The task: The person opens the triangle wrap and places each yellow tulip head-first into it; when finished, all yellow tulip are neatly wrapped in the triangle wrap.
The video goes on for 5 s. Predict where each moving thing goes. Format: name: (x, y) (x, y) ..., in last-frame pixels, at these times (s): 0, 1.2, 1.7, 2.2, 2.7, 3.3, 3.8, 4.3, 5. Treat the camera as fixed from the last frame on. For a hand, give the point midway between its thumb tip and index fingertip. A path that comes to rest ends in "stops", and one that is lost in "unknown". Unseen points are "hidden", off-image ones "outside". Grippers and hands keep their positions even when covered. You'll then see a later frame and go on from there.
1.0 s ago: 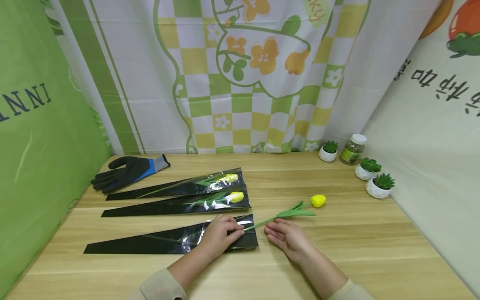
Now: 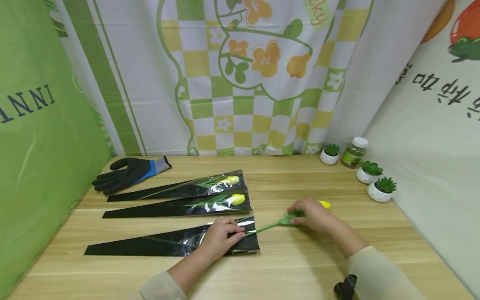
yellow tulip with green stem and leaves: (289, 219) (282, 226) (267, 230) (268, 230) (271, 230) (261, 231) (251, 230) (247, 230) (242, 234)
right hand: (291, 215) (285, 225) (267, 230) (277, 223) (301, 222) (288, 227) (270, 228) (261, 229) (251, 232)

